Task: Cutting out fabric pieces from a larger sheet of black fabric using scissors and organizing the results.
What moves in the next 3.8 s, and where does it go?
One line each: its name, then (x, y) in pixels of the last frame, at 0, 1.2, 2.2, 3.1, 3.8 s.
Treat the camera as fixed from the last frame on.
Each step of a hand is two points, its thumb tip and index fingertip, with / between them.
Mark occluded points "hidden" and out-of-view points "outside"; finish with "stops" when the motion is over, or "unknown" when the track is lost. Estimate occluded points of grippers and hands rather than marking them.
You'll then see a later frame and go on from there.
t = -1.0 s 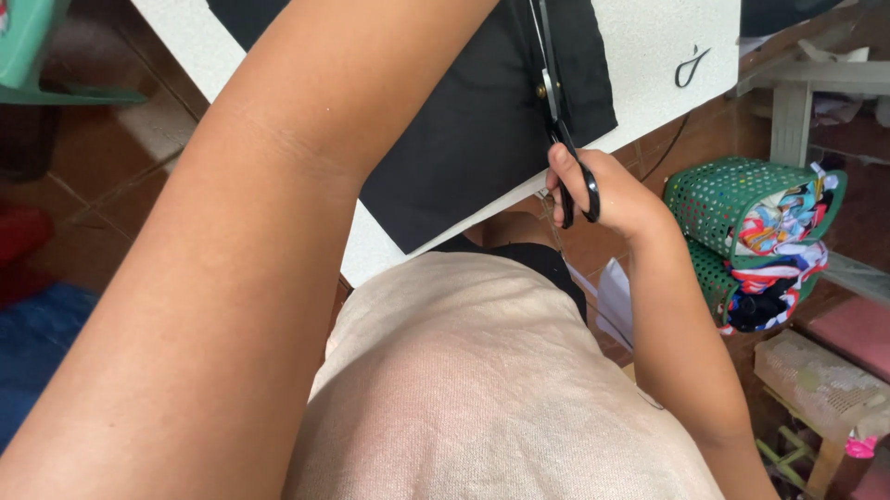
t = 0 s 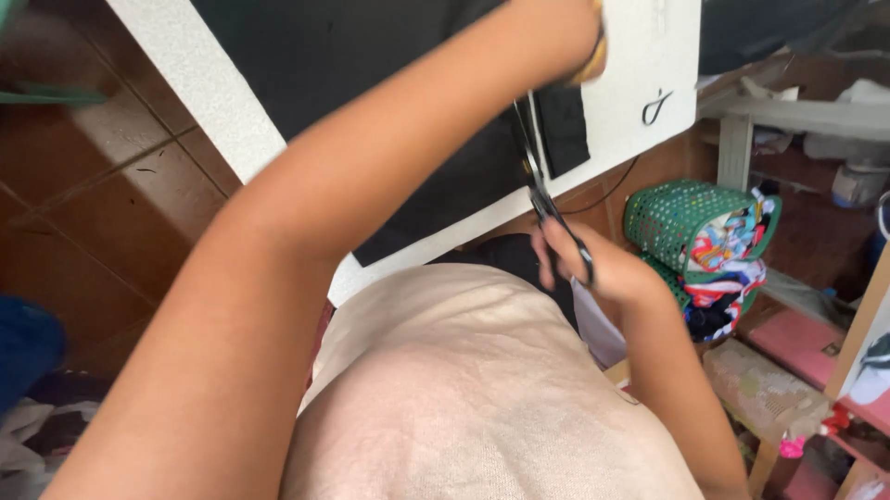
black-handled tailor's scissors: (535, 181) outside outside outside outside
left hand: (555, 83)/(532, 85) (577, 32)/outside (571, 31)/outside (573, 34)/outside (486, 18)/outside
right hand: (551, 223)/(545, 270) outside outside outside outside

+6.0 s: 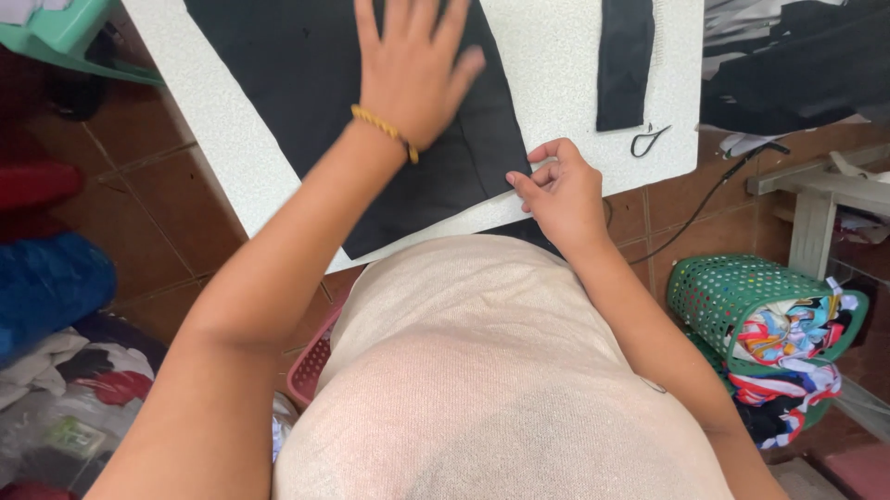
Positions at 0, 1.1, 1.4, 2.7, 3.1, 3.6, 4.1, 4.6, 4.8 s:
black-handled tailor's scissors: hidden hidden hidden hidden (565, 114) (544, 110) (541, 110) (537, 206) (530, 204)
right hand: (511, 174)/(531, 165) (500, 239)/(492, 174) (497, 238)/(492, 174) outside (552, 194)/(577, 189) (522, 171)/(551, 191) (524, 179)/(560, 200) (547, 286)/(559, 286) (524, 266)/(531, 264)

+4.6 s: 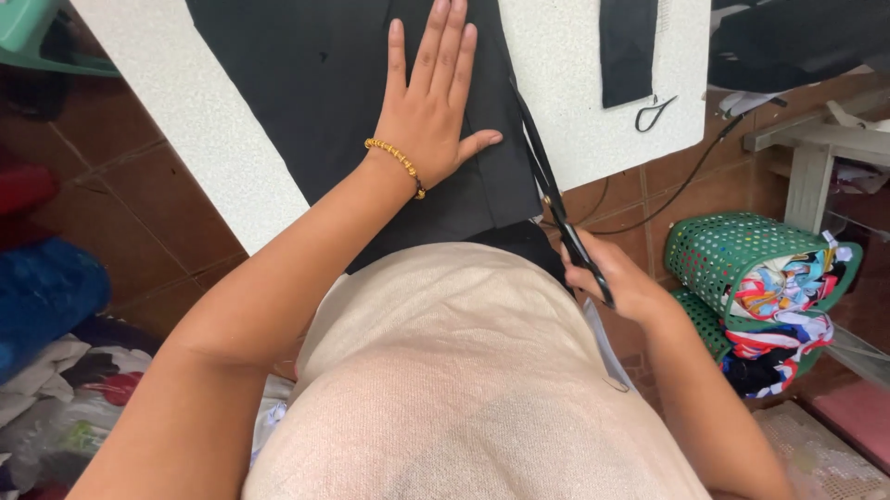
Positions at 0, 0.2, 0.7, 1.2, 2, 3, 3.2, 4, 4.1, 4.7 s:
black-handled tailor's scissors: (548, 187) (541, 186) (543, 179) (526, 138) (514, 111) (553, 146) (584, 103) outside (583, 0) (614, 20)
large black fabric sheet: (362, 83) (362, 83) (362, 83) (362, 83) (362, 83) (269, 83) (322, 68) (396, 84) (419, 40) (419, 40)
left hand: (506, 131)/(472, 22) (505, 137)/(472, 28) (503, 137)/(471, 28) (498, 141)/(469, 28) (494, 142)/(467, 28) (505, 146)/(452, 47) (510, 123)/(446, 46) (512, 128)/(471, 43) (510, 128)/(470, 43) (505, 156)/(487, 66)
right hand: (562, 270)/(574, 268) (537, 251)/(544, 248) (535, 239)/(556, 260) (525, 205)/(546, 218) (508, 177)/(537, 197) (574, 209)/(598, 236) (628, 161)/(655, 180) (648, 59)/(680, 38) (644, 57)/(681, 38) (672, 70)/(726, 45)

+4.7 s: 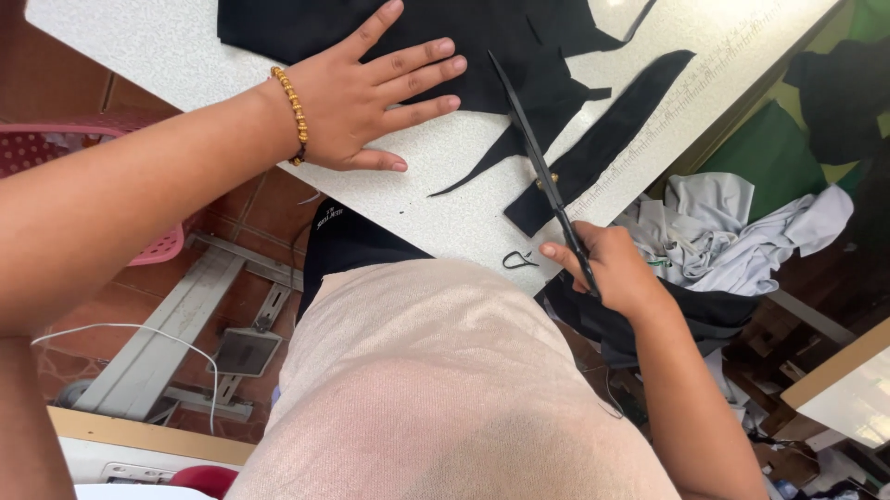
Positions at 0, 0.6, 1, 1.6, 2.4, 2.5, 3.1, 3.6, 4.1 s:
black-handled tailor's scissors: (547, 181) (558, 149) (558, 139) (575, 124) (523, 107) stops
left hand: (407, 174)/(463, 100) (463, 86)/(338, 19) (467, 86)/(337, 21) (457, 90)/(328, 22) (453, 96)/(319, 24) (454, 97)/(317, 24) (278, 46)/(280, 61) (279, 54)/(285, 66) (359, 60)/(296, 62)
right hand: (543, 246)/(576, 264) (577, 228)/(609, 227) (570, 212)/(618, 203) (595, 190)/(659, 176) (542, 173)/(581, 174) (539, 174)/(594, 173) (545, 179)/(604, 177) (557, 181)/(599, 183) (557, 178)/(578, 174)

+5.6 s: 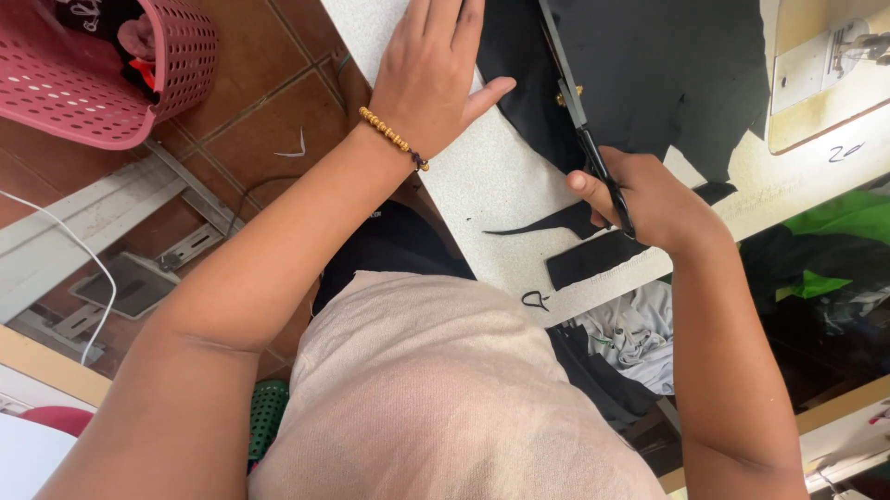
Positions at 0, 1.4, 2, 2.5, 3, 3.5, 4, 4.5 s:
black-handled tailor's scissors: (573, 100) (676, 240) (664, 190) (569, 192) (694, 41) (737, 49) stops
black fabric strip with a tapered end: (526, 90) (536, 66) (527, 22) (521, 13) (505, 44) (835, 237) hidden hidden
left hand: (514, 75)/outside (535, 63)/outside (494, 87)/(531, 20) outside (478, 41)/(491, 15) (752, 264)/(757, 249) unknown
right hand: (569, 174)/(592, 203) (627, 292)/(625, 325) (599, 226)/(594, 274) (508, 229)/(513, 259) (603, 115)/(636, 119) (804, 265)/(741, 202) outside (619, 91)/(646, 113)

